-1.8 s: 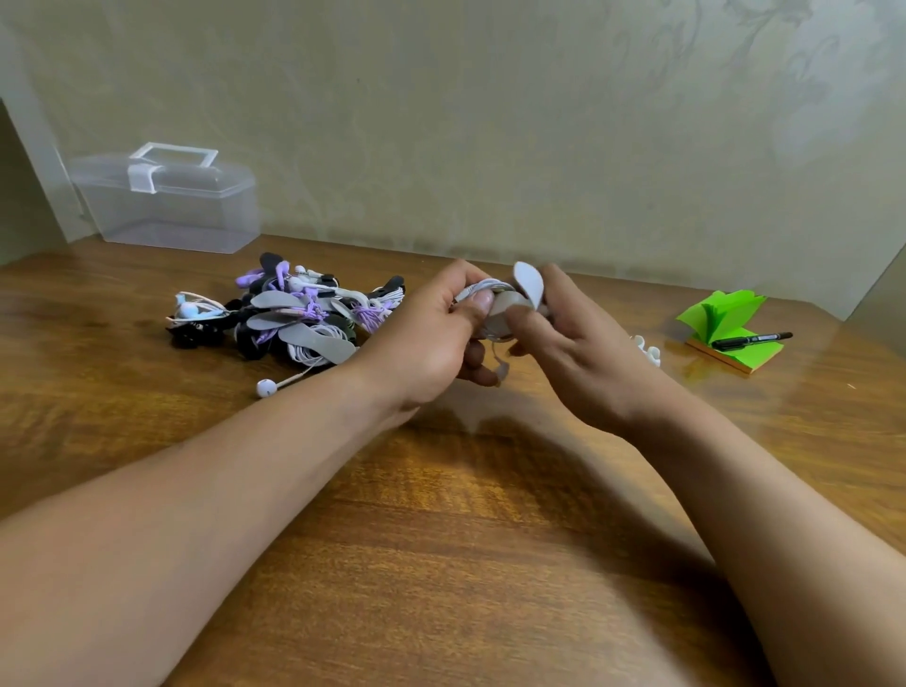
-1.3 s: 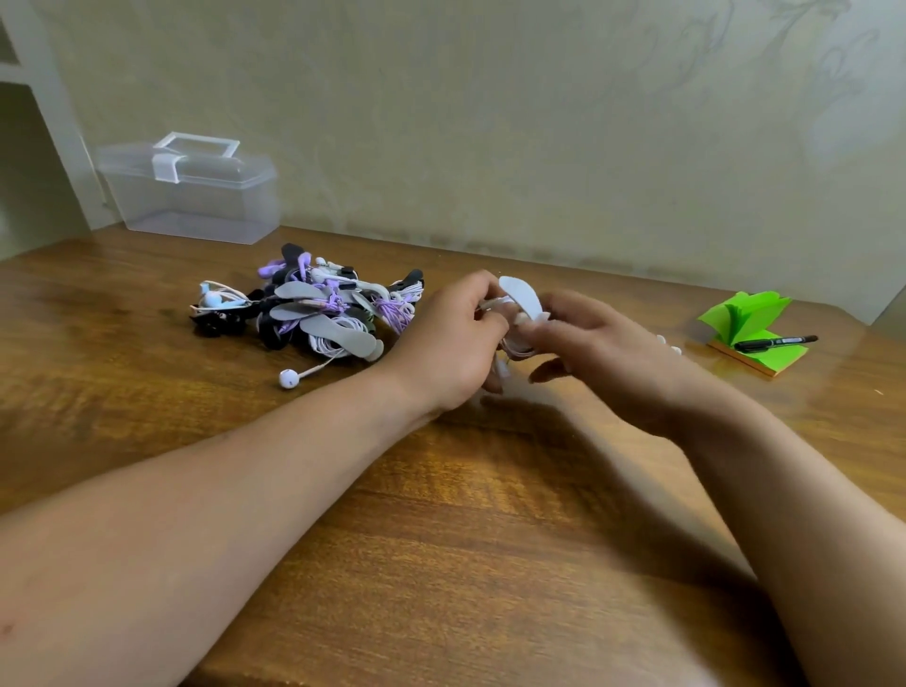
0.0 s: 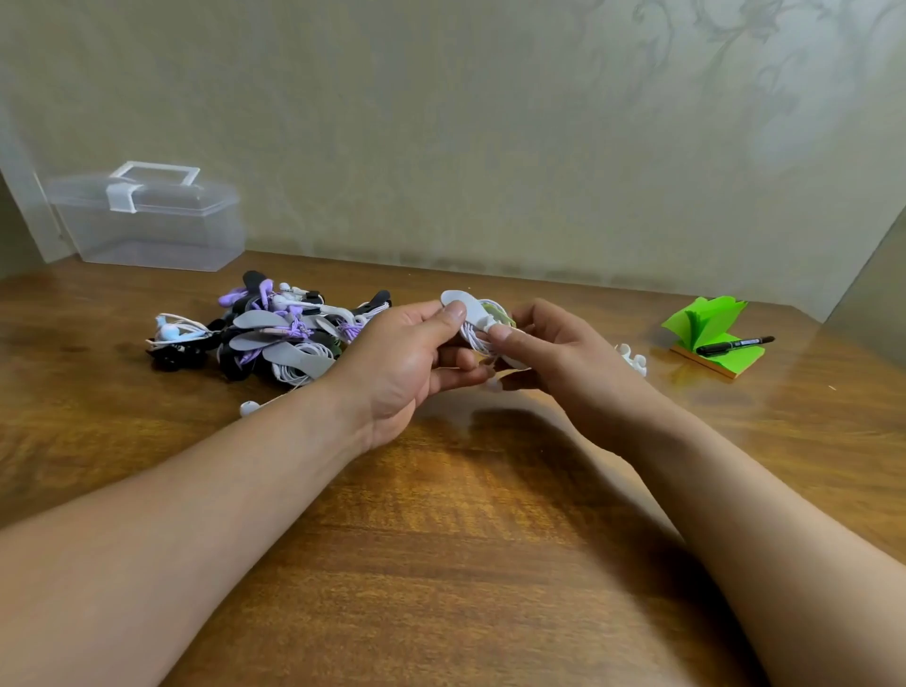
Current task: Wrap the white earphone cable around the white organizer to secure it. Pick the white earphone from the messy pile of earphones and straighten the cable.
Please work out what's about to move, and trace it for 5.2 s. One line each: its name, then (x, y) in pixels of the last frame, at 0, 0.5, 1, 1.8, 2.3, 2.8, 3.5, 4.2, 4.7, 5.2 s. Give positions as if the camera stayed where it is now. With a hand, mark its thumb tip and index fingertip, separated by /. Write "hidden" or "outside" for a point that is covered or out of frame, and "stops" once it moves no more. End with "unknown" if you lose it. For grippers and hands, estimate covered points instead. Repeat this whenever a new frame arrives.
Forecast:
white earphone bundle with flat oval organizer: (477, 322) (506, 302) (499, 365) (467, 369) (476, 371) (473, 363) (379, 326) (289, 291) stops
white earphones with inline remote: hidden (486, 320) (486, 320) (486, 320) (486, 320) (486, 320) (486, 320) (500, 337) (519, 315) (556, 329)
left hand: (461, 310)/(491, 325) (467, 303)/(463, 330) (501, 352)/(491, 355) (483, 334)/(475, 344) (483, 331)/(472, 337) (485, 352)/(471, 364) (342, 276)/(318, 226) (447, 309)/(465, 284) (503, 335)/(510, 327) (484, 321)/(473, 339)
right hand: (494, 329)/(492, 337) (523, 295)/(513, 304) (500, 332)/(480, 327) (477, 357)/(472, 355) (486, 363)/(476, 345) (488, 324)/(486, 343) (591, 287)/(573, 296) (515, 327)/(513, 333) (533, 304)/(531, 314) (587, 258)/(558, 272)

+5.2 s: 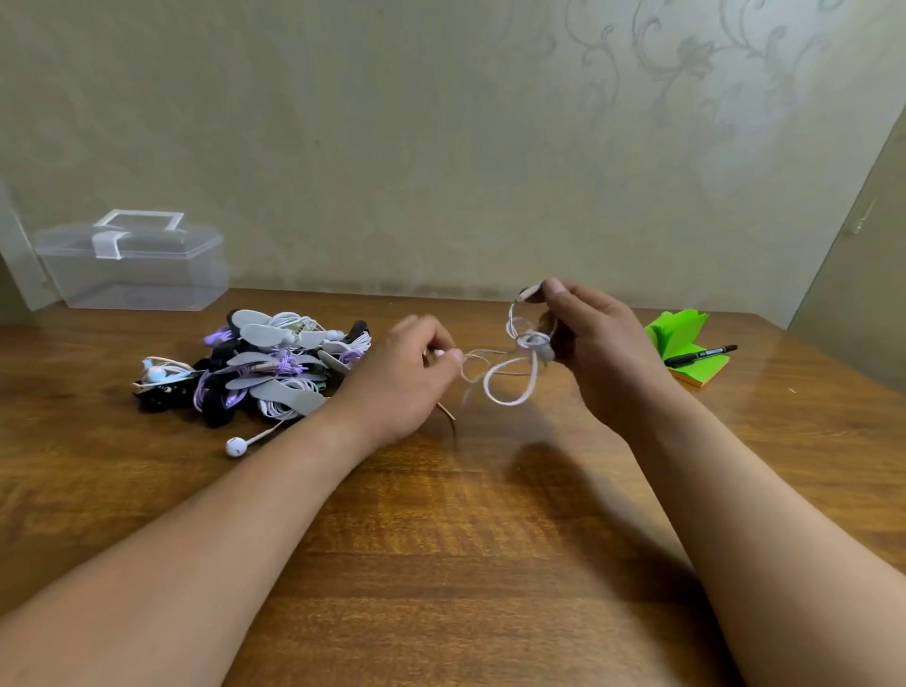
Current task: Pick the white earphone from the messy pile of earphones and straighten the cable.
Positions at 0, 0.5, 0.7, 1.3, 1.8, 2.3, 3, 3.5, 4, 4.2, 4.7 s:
white earphones with inline remote: (518, 354) (479, 369) (493, 377) (502, 404) (488, 398) (491, 411) (479, 418) (497, 445) (515, 415) (504, 423) (532, 422)
left hand: (457, 348)/(448, 365) (432, 306)/(435, 314) (421, 292)/(411, 311) (454, 352)/(419, 380) (433, 300)/(458, 333) (454, 326)/(438, 338) (451, 304)/(448, 355) (444, 426)/(442, 428) (452, 325)/(453, 326) (466, 333)/(460, 332) (476, 384)/(494, 377)
right hand: (548, 285)/(523, 299) (497, 341)/(500, 334) (526, 314)/(527, 306) (621, 261)/(600, 284) (509, 356)/(508, 333) (558, 245)/(555, 292) (490, 321)/(484, 364) (502, 435)/(529, 469) (489, 313)/(486, 319) (468, 345)/(468, 366) (511, 311)/(517, 328)

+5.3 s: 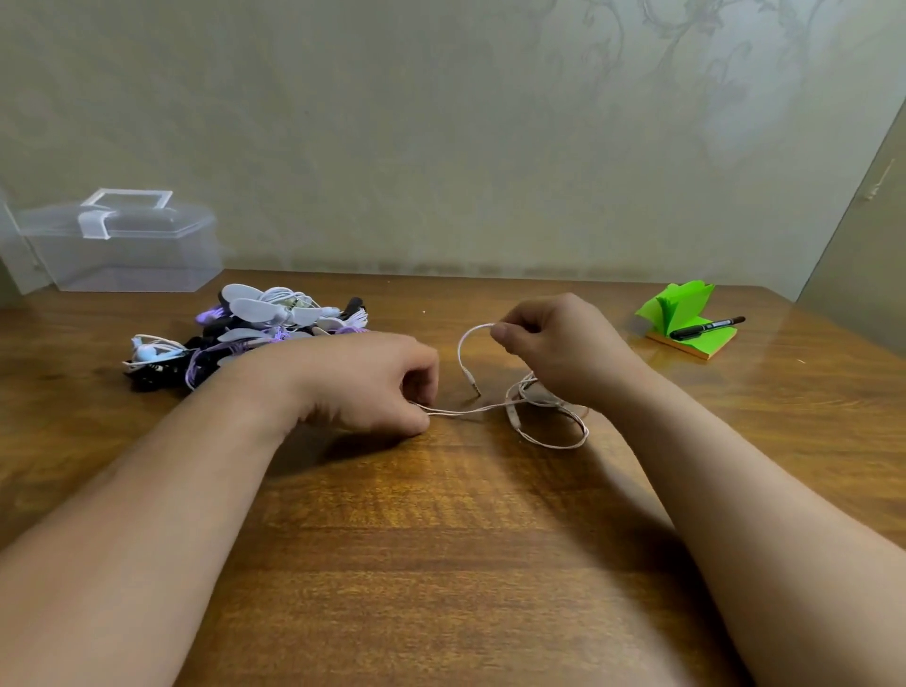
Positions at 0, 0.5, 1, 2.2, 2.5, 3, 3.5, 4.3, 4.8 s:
white earphones with inline remote: (521, 401) (512, 398) (524, 381) (510, 355) (479, 336) (499, 368) (493, 367) (467, 323) (485, 339)
left hand: (425, 416)/(426, 408) (443, 318)/(443, 325) (486, 345)/(511, 332) (485, 350)/(529, 335) (465, 311)/(495, 268) (464, 342)/(494, 353) (479, 352)/(498, 349) (466, 306)/(482, 272) (467, 335)/(494, 317)
right hand: (497, 326)/(496, 333) (462, 325)/(455, 357) (501, 285)/(499, 309) (515, 282)/(517, 303) (482, 304)/(477, 334) (476, 324)/(493, 352) (486, 325)/(504, 346) (480, 313)/(460, 326) (478, 323)/(502, 342)

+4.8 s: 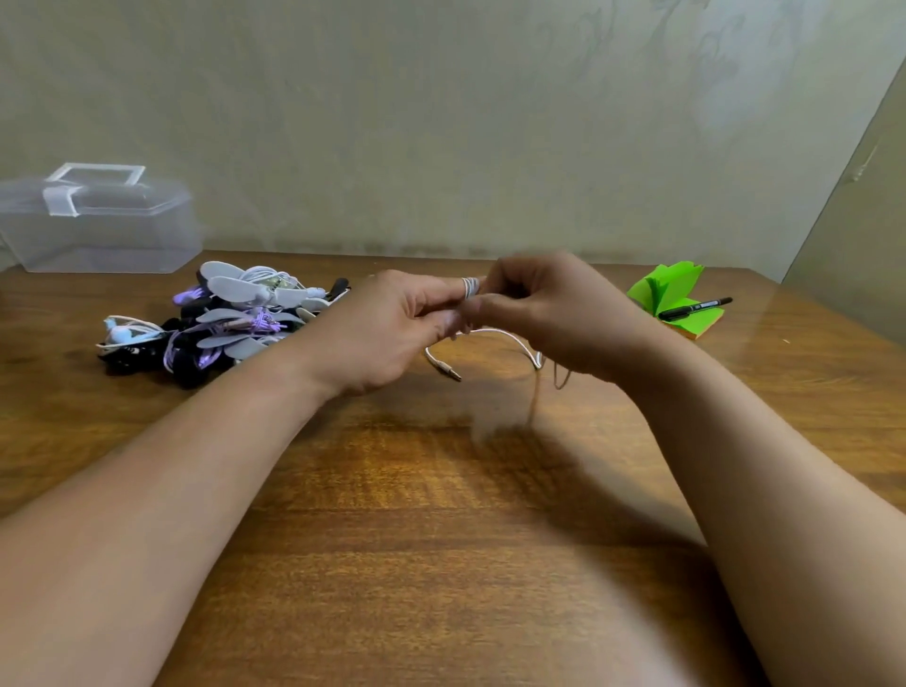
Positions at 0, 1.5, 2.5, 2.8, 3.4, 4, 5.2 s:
white earphones with inline remote: (474, 319) (446, 296) (473, 338) (469, 294) (466, 322) (440, 263) (418, 232)
left hand: (456, 315)/(483, 296) (438, 279)/(457, 262) (460, 330)/(486, 342) (456, 286)/(497, 276) (460, 327)/(480, 342) (430, 261)/(459, 245) (404, 224)/(437, 206)
right hand: (467, 302)/(492, 322) (484, 313)/(487, 332) (489, 280)/(492, 285) (469, 273)/(467, 301) (478, 290)/(490, 308) (456, 297)/(448, 320) (453, 285)/(442, 306)

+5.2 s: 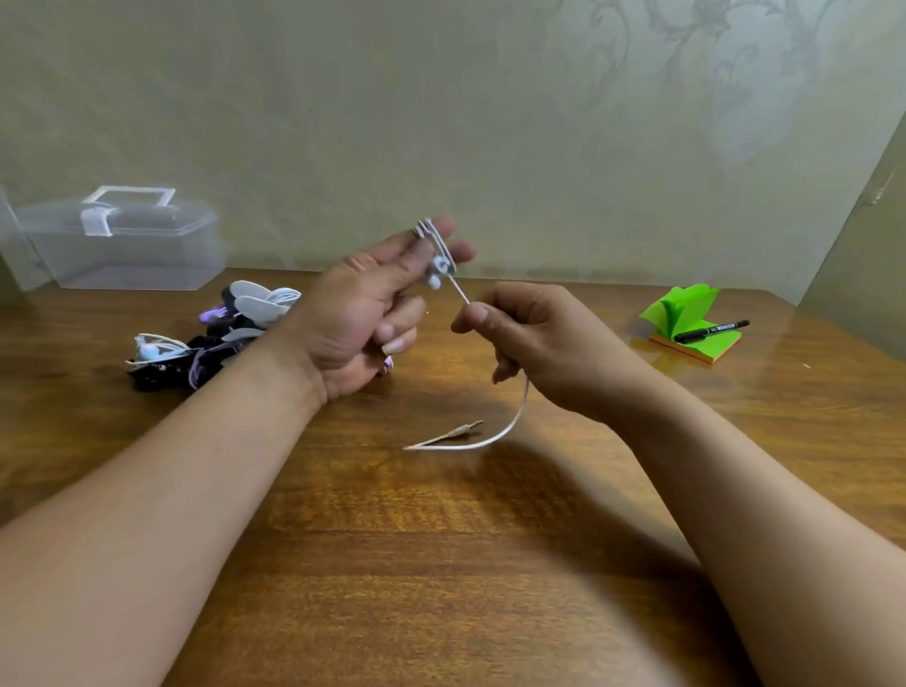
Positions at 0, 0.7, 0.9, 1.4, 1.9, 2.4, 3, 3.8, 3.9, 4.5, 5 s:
white earphones with inline remote: (437, 258) (428, 268) (416, 268) (495, 343) (501, 314) (453, 287) (470, 332) (473, 287) (462, 284) (463, 332) (472, 314)
left hand: (425, 250)/(456, 232) (417, 262)/(446, 255) (406, 261)/(437, 259) (493, 360)/(510, 361) (496, 336)/(536, 322) (446, 312)/(465, 280) (468, 347)/(487, 354) (463, 304)/(498, 278) (451, 301)/(483, 273) (459, 348)/(473, 358) (468, 315)/(501, 314)
right hand: (471, 309)/(460, 329) (496, 296)/(484, 313) (495, 297)/(493, 313) (516, 297)/(533, 317) (501, 288)/(499, 314) (475, 322)/(461, 353) (475, 329)/(480, 352) (477, 311)/(462, 337) (470, 308)/(456, 343) (471, 325)/(485, 341) (494, 301)/(480, 320)

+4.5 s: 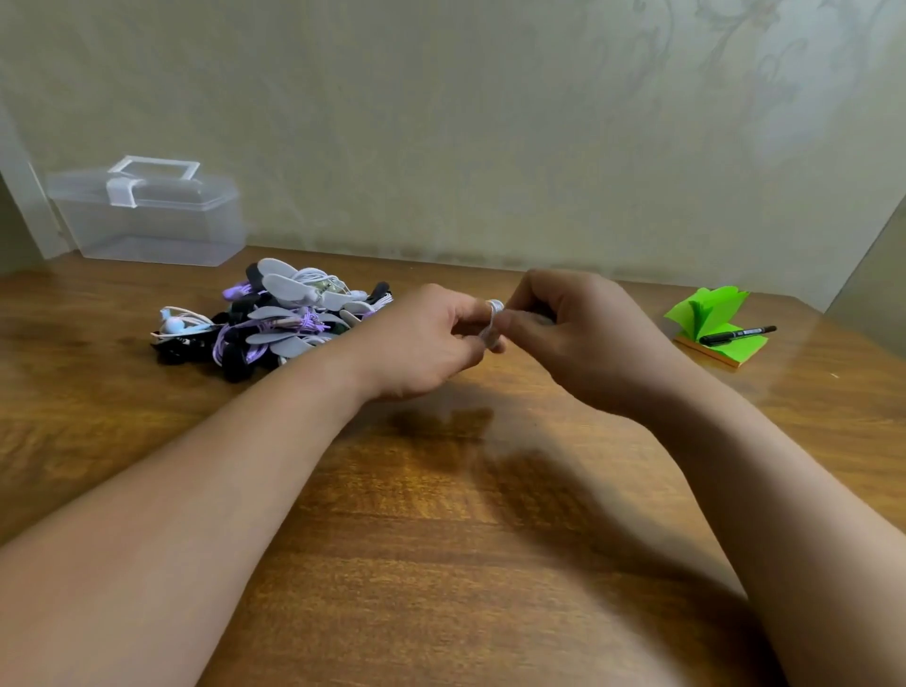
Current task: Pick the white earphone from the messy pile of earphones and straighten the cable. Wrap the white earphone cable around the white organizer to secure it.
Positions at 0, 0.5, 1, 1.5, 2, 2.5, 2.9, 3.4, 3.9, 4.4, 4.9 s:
white earphones with inline remote: (493, 322) (505, 304) (491, 293) (490, 305) (491, 314) (488, 315) (476, 310) (492, 312) (505, 311) (493, 295) (497, 301)
small white cable organizer clip: hidden hidden hidden hidden (632, 354) (605, 357) (513, 310) (516, 300) (537, 300) (533, 297) (525, 304)
left hand: (487, 338)/(501, 349) (504, 304)/(536, 305) (493, 287)/(513, 297) (500, 280)/(509, 304) (501, 289)/(495, 310) (494, 291)/(487, 315) (477, 283)/(476, 306) (484, 314)/(495, 326) (502, 295)/(517, 320) (482, 275)/(502, 283) (493, 281)/(508, 296)
right hand: (502, 315)/(516, 332) (528, 291)/(511, 310) (520, 299)/(512, 305) (511, 317)/(521, 314) (650, 260)/(645, 268) (604, 355)/(616, 364) (512, 314)/(492, 321) (495, 324)/(495, 330) (492, 317)/(504, 321) (481, 297)/(493, 311) (489, 310)/(496, 321)

